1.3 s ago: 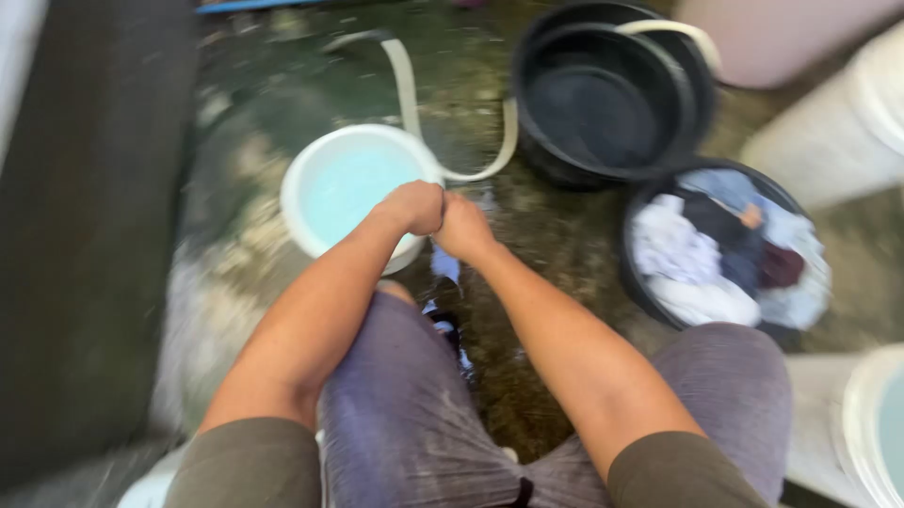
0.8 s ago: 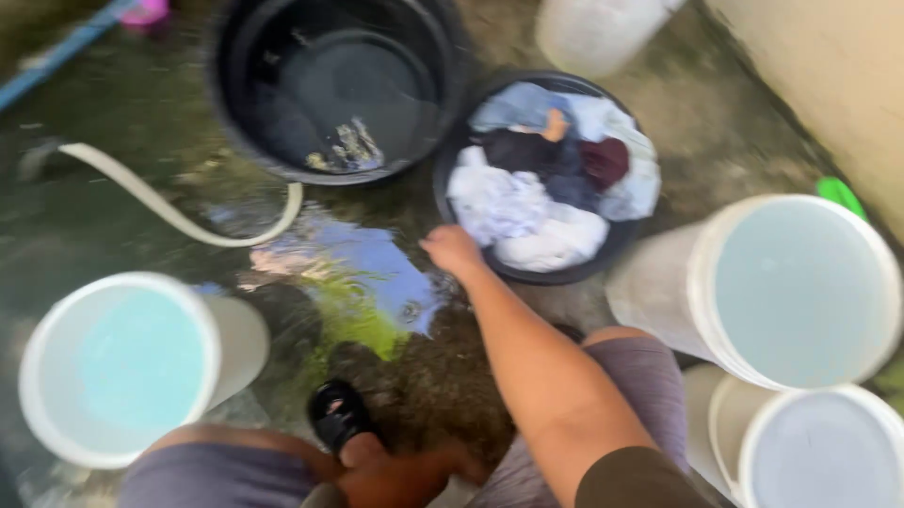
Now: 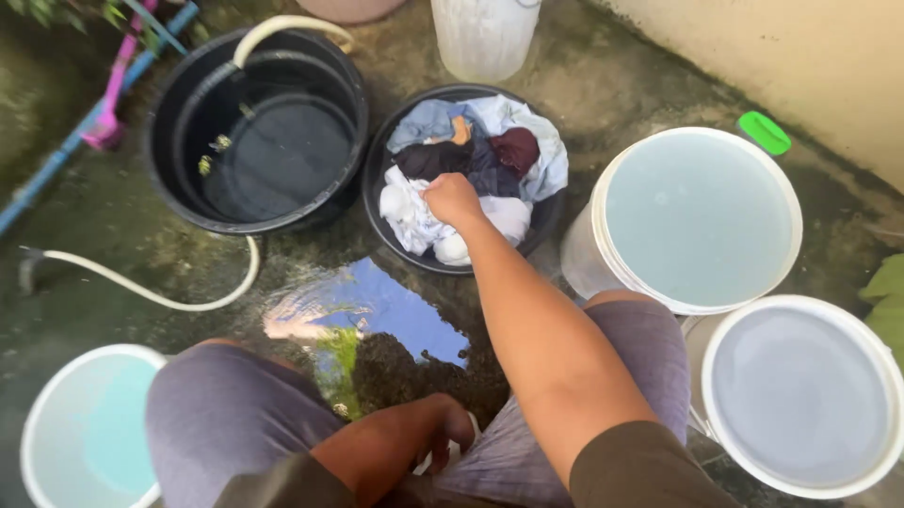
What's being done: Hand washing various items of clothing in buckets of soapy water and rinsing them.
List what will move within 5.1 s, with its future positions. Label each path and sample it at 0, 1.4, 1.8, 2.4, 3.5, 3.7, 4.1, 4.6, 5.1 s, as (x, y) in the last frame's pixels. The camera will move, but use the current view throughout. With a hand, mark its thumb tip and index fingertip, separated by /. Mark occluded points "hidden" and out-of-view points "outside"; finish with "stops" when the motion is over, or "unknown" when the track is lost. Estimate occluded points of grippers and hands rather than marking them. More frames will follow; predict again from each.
white cloth with lavender print: (414, 209) (434, 188) (433, 131) (447, 180) (442, 169) (432, 171) (468, 178) (464, 182) (467, 143)
left hand: (467, 444)/(464, 430) (441, 164)/(445, 160) (415, 92)/(411, 87) (436, 182)/(412, 162) (433, 135)/(418, 152) (424, 146)/(452, 157) (456, 196)/(435, 160) (451, 216)/(440, 199) (445, 108)/(417, 70)
right hand: (420, 193)/(428, 196) (458, 177)/(468, 177) (471, 135)/(449, 136) (474, 184)/(497, 175) (473, 149)/(478, 131) (424, 167)/(431, 170) (504, 194)/(528, 181) (484, 203)/(493, 196) (525, 137)/(494, 130)

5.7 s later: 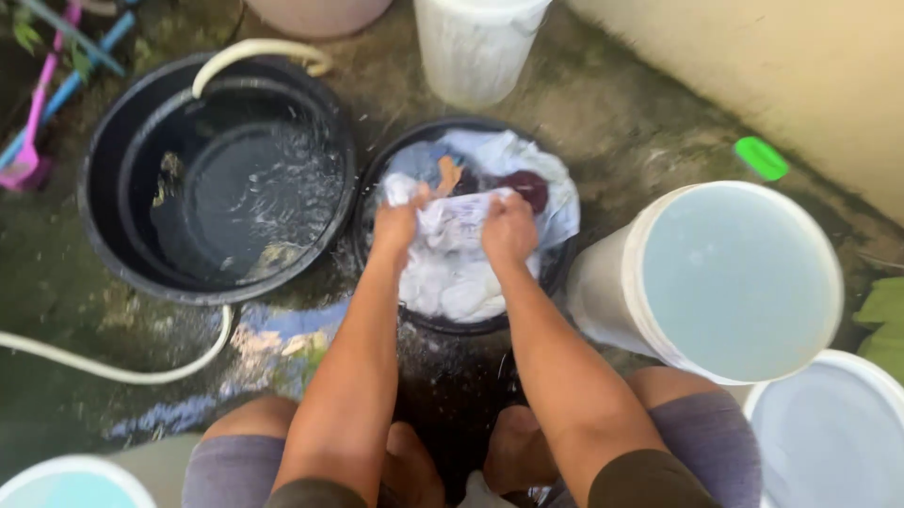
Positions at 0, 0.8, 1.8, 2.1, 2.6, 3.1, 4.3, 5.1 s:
white cloth with lavender print: (452, 222) (438, 207) (461, 248) (452, 215) (408, 210) (465, 232) (431, 190) (468, 246)
left hand: (423, 187)/(435, 197) (390, 190)/(386, 188) (442, 260)/(422, 246) (408, 175)/(405, 180) (410, 187)/(429, 189) (452, 220)/(445, 218) (419, 167)/(426, 154) (438, 268)/(433, 256)
right hand: (490, 199)/(502, 203) (493, 162)/(461, 170) (475, 248)/(490, 250) (511, 173)/(506, 181) (402, 204)/(409, 196) (479, 217)/(487, 217) (471, 189)/(459, 180) (487, 263)/(519, 238)

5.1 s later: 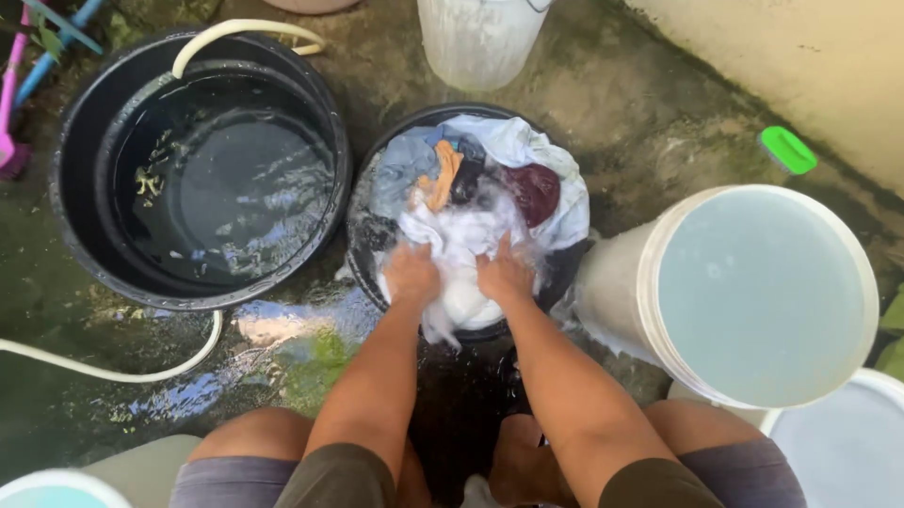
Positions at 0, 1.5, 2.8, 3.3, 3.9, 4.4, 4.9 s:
white cloth with lavender print: (459, 237) (469, 231) (450, 203) (460, 202) (460, 222) (451, 244) (483, 225)
left hand: (428, 261)/(423, 247) (426, 203)/(421, 219) (401, 147)/(380, 155) (414, 168)/(445, 159) (428, 173)/(449, 168) (411, 184)/(470, 201) (483, 215)/(472, 213)
right hand: (479, 256)/(512, 229) (511, 224)/(529, 221) (494, 199)/(484, 183) (506, 188)/(481, 175) (475, 183)/(468, 177) (460, 207)/(451, 199) (481, 185)/(464, 191)

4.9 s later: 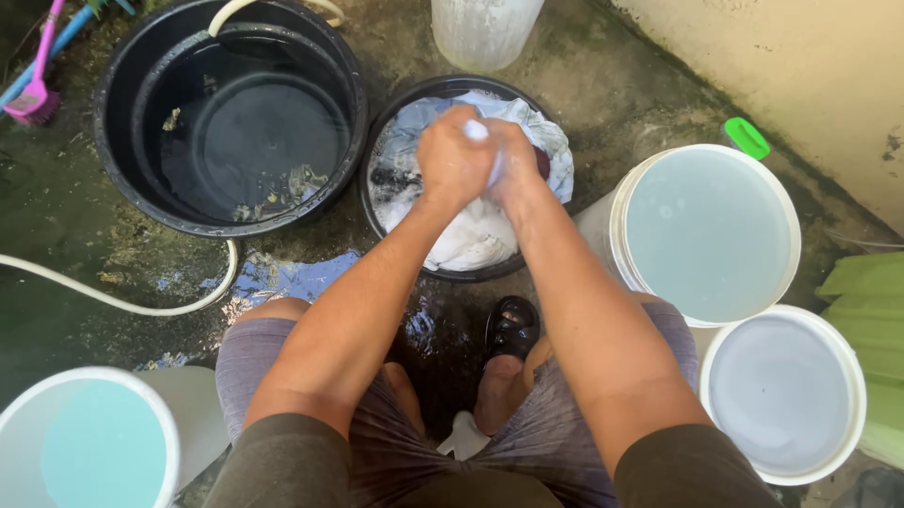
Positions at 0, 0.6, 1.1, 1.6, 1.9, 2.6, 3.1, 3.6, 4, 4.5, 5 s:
white cloth with lavender print: (483, 147) (371, 167) (27, 404) (214, 295) stops
pale blue garment: (548, 144) (548, 144) (548, 144) (548, 144) (548, 144) (548, 144) (548, 144) (548, 144) (475, 50) (434, 12) (471, 2)
small white rinse bucket: (99, 440) (99, 440) (99, 440) (99, 440) (32, 430) (113, 315) (168, 321) stops
plain white garment: (466, 237) (466, 237) (466, 237) (466, 237) (466, 237) (466, 237) (466, 237) (430, 231) (461, 221) (453, 205) (453, 205)
left hand: (485, 130)/(477, 129) (354, 150)/(339, 142) outside outside outside (152, 234)/(162, 229) (410, 202)/(407, 189) (411, 236)/(391, 221) (434, 230)/(425, 219) (459, 127)/(448, 109) (438, 39)/(415, 13)
right hand: (483, 118)/(469, 123) (380, 114)/(373, 137) (44, 357)/(58, 361) (100, 390)/(120, 371) (113, 369)/(132, 363) (239, 234)/(248, 234) (442, 205)/(455, 206) (449, 241)/(450, 243) (489, 137)/(509, 128) (439, 9)/(442, 3) (524, 11)/outside

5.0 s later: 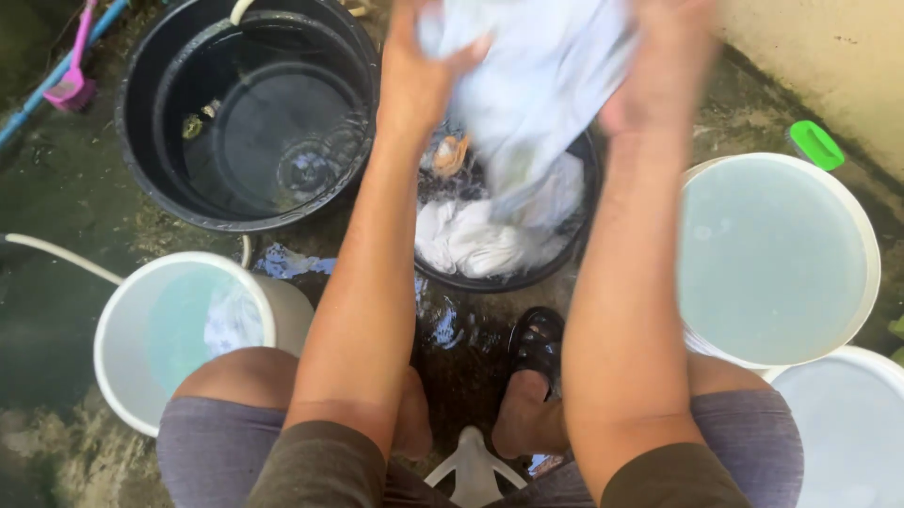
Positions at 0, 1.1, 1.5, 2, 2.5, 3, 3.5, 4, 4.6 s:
pale blue garment: (534, 78) (493, 152) (475, 152) (486, 192) (486, 207) (473, 162) (454, 183) (491, 189) (490, 134)
left hand: (478, 52)/(451, 18) (447, 101)/(452, 109) (448, 137)/(472, 138) (464, 192)/(446, 175) (465, 225)/(456, 216) (434, 116)/(419, 131) (443, 180)/(456, 179) (467, 217)/(462, 189) (480, 87)/(448, 53)
right hand: (587, 15)/outside (552, 166)/(534, 160) (463, 158)/(466, 162) (504, 189)/(525, 183) (496, 227)/(501, 231) (503, 147)/(489, 143) (474, 169)/(479, 180) (493, 228)/(501, 225) (514, 164)/(517, 152)

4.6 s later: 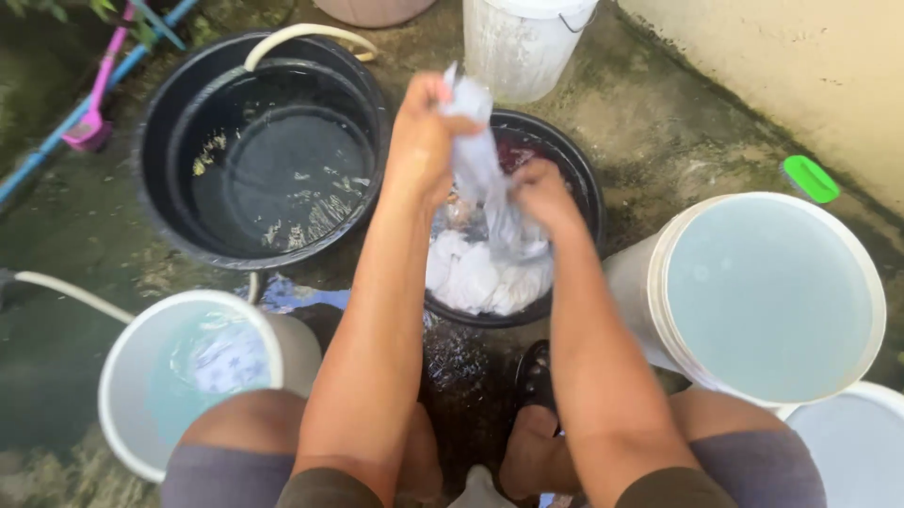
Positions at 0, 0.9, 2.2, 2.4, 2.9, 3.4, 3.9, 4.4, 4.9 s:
pale blue garment: (483, 169) (477, 223) (489, 173) (470, 181) (466, 187) (458, 178) (479, 174) (483, 168) (483, 180)
left hand: (475, 129)/(447, 101) (467, 233)/(455, 217) (466, 143)/(488, 141) (450, 137)/(487, 157) (451, 135)/(485, 155) (440, 133)/(474, 147) (479, 151)/(480, 148) (480, 159)/(481, 163) (488, 159)/(467, 154)
right hand: (508, 198)/(512, 187) (486, 241)/(495, 228) (519, 139)/(488, 136) (476, 153)/(482, 138) (468, 159)/(474, 154) (458, 150)/(473, 158) (498, 154)/(489, 147) (488, 147)/(487, 160) (495, 162)/(487, 163)

